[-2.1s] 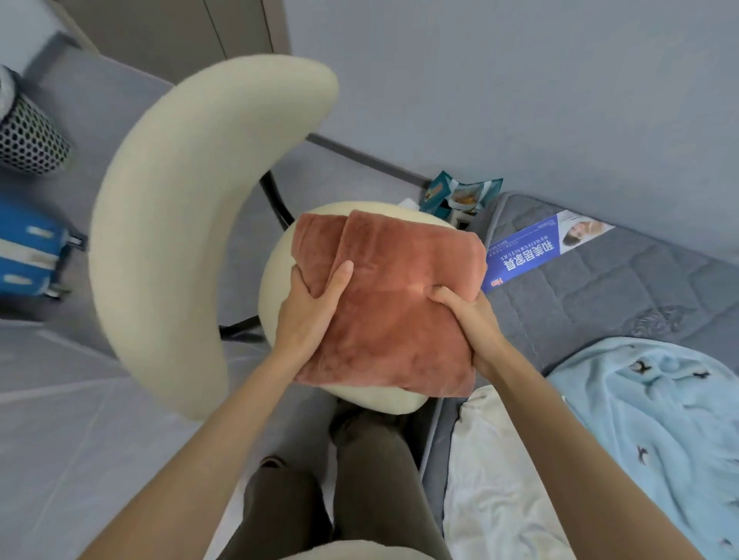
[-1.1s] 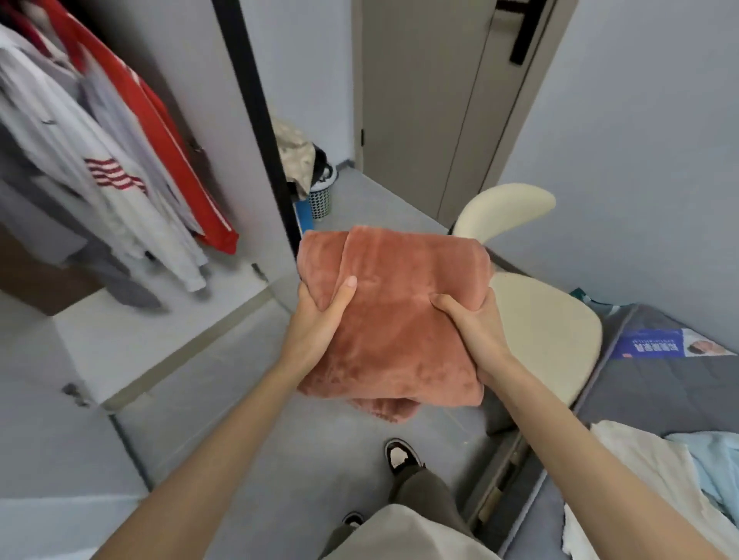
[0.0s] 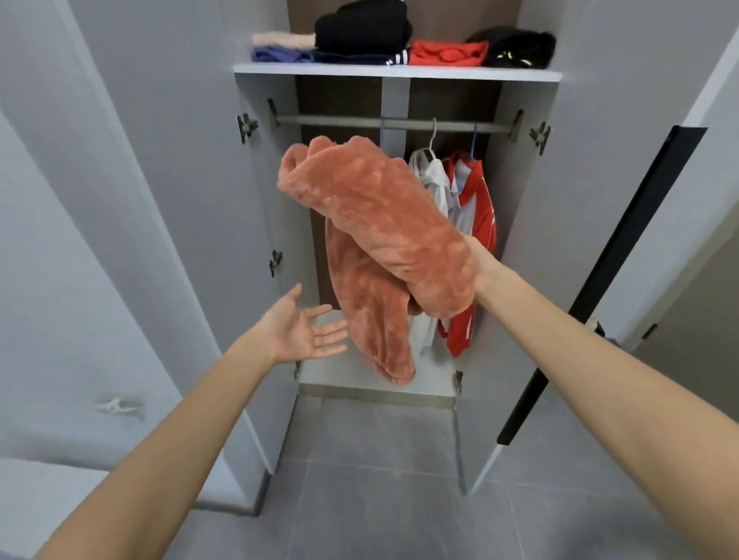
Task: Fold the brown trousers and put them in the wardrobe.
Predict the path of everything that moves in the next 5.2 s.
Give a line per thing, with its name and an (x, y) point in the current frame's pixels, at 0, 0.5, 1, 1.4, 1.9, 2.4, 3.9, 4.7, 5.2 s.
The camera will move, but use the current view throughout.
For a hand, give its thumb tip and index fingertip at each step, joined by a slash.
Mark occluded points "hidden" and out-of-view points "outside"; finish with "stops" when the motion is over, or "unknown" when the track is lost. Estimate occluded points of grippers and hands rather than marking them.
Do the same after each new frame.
brown fleece trousers: (381, 237) (400, 179) (402, 185) (413, 134) (423, 20) outside (543, 34) (537, 59) (538, 57)
left hand: (306, 282)/(335, 308) (345, 230)/(343, 223) (298, 100)/(352, 132) (373, 51)/(383, 72) outside outside (480, 27)/outside (476, 52)/outside (497, 1)/outside

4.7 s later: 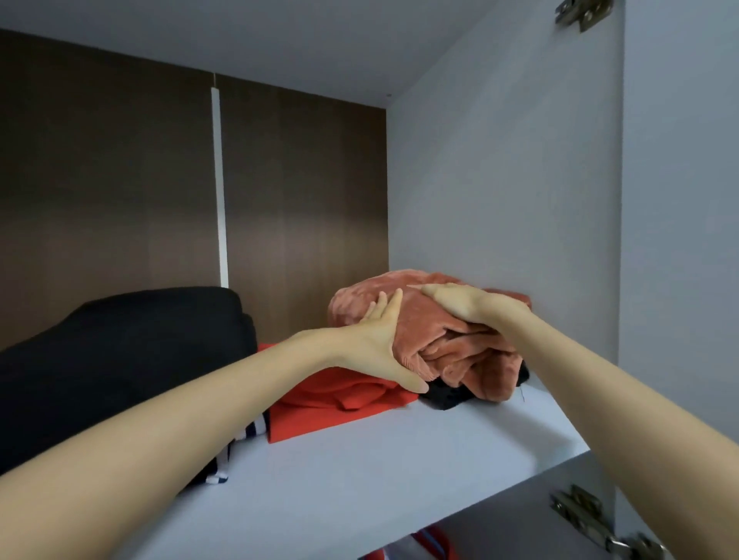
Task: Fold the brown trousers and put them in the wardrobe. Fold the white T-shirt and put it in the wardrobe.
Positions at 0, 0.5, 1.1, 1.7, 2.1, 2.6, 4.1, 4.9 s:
brown fleece trousers: (439, 333) (435, 328) (434, 328) (421, 296) (421, 296) (421, 296) hidden hidden
left hand: (421, 390)/(398, 290) (415, 297)/(390, 281) (406, 268)/(389, 251) (563, 507)/(538, 411) unknown
right hand: (414, 282)/(415, 286) (422, 278)/(411, 275) (445, 252)/(430, 223) (693, 435)/(628, 404) unknown

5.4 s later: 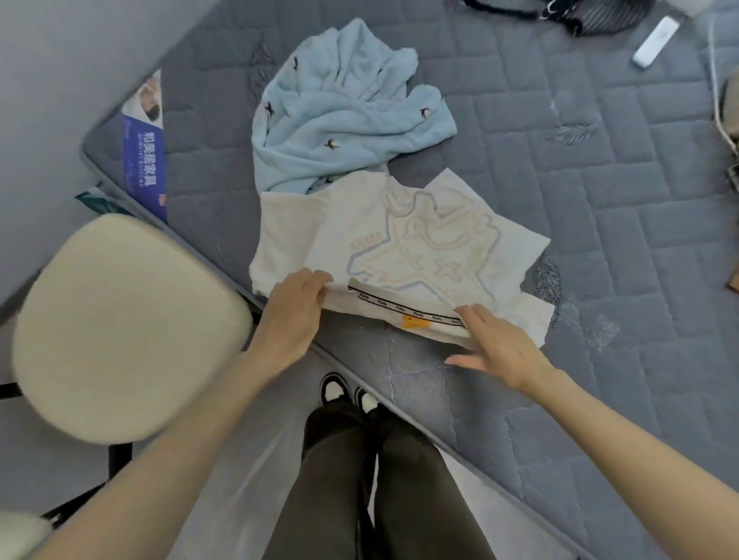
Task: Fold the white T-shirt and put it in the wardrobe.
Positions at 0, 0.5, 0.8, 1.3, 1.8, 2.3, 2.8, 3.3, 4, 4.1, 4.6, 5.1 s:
white printed T-shirt: (404, 256) (409, 289) (368, 424) outside hidden hidden hidden hidden (226, 99) (244, 128) (270, 167) (288, 187)
left hand: (316, 287)/(325, 277) (276, 329)/(276, 331) (182, 314)/(179, 341) unknown
right hand: (449, 356)/(455, 320) (481, 333)/(496, 345) (461, 234)/(467, 243) unknown

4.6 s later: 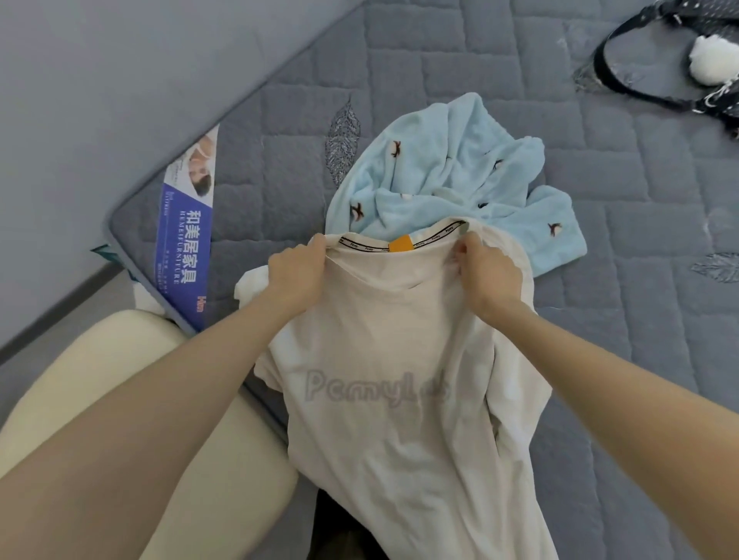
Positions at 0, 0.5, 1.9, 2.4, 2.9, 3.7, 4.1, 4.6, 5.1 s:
white printed T-shirt: (402, 393) (405, 395) (460, 403) (447, 428) (407, 399) (358, 387) (330, 403) (347, 386) (340, 410)
left hand: (308, 261)/(314, 243) (375, 291)/(377, 254) (526, 366)/(532, 335) (383, 382)/(387, 359) (274, 360)/(254, 354) (183, 399)/(161, 410) (159, 398)/(157, 395) (186, 399)/(189, 405) (151, 398)/(159, 406)
right hand: (470, 255)/(468, 250) (526, 336)/(540, 319) (618, 378)/(615, 372) (501, 371)/(487, 360) (325, 310)/(310, 303) (210, 314)/(232, 303) (202, 317)/(182, 334) (182, 326)/(197, 304) (195, 295)/(172, 301)

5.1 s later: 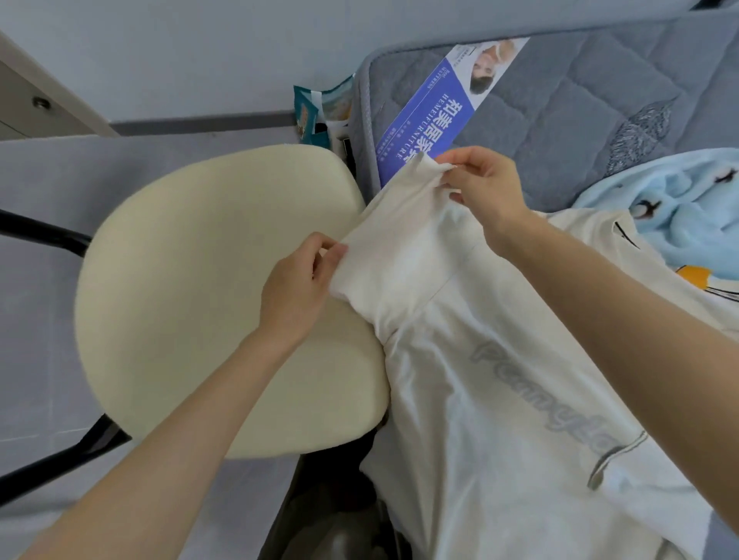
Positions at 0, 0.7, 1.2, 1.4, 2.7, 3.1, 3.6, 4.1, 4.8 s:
white printed T-shirt: (543, 398) (584, 449) (588, 443) (583, 442) (576, 433) (576, 435) (571, 449) outside outside
left hand: (340, 243)/(334, 257) (499, 403)/(470, 343) (479, 423)/(478, 416) (451, 388)/(466, 359) (484, 317)/(488, 301) (570, 298)/(601, 210) (577, 302)/(580, 258) (498, 417)/(527, 390) (460, 505)/(467, 461)
right hand: (448, 175)/(437, 164) (543, 314)/(552, 266) (643, 324)/(615, 321) (637, 335)/(617, 330) (577, 321)/(553, 301) (721, 398)/outside (700, 382)/outside (724, 552)/outside outside

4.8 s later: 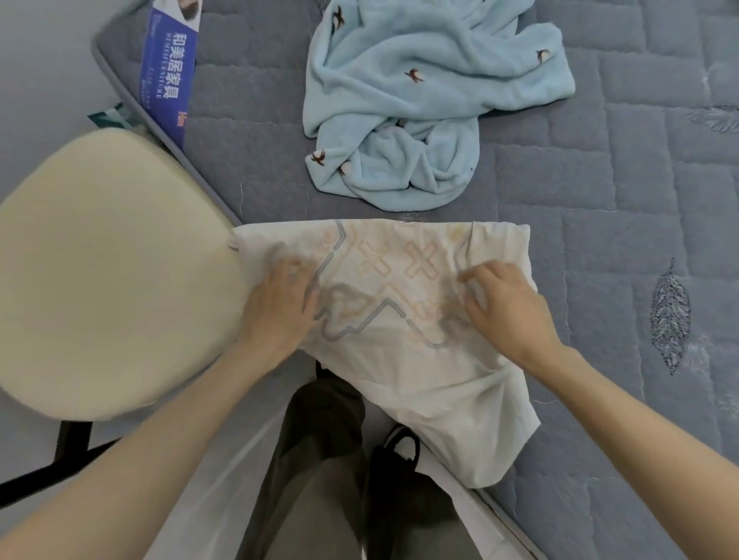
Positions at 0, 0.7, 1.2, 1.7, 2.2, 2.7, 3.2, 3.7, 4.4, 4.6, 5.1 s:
white printed T-shirt: (398, 323) (386, 318) (355, 361) outside (120, 509) outside (31, 211) (134, 243) (151, 250) (149, 251) (158, 268)
left hand: (317, 286)/(313, 261) (286, 256)/(278, 242) (139, 322)/(117, 334) outside outside outside outside (10, 347)/(15, 308) (162, 218)/(149, 177) (150, 217)/(141, 184) (131, 273)/(107, 270)
right hand: (467, 290)/(462, 277) (468, 274)/(485, 264) (469, 291)/(511, 292) (558, 448)/(608, 436) (345, 231)/(356, 231) (185, 17)/(171, 31) (184, 81)/(167, 73) (281, 242)/(268, 227) (264, 273)/(217, 243) (271, 255)/(237, 240) (176, 177)/(171, 183)

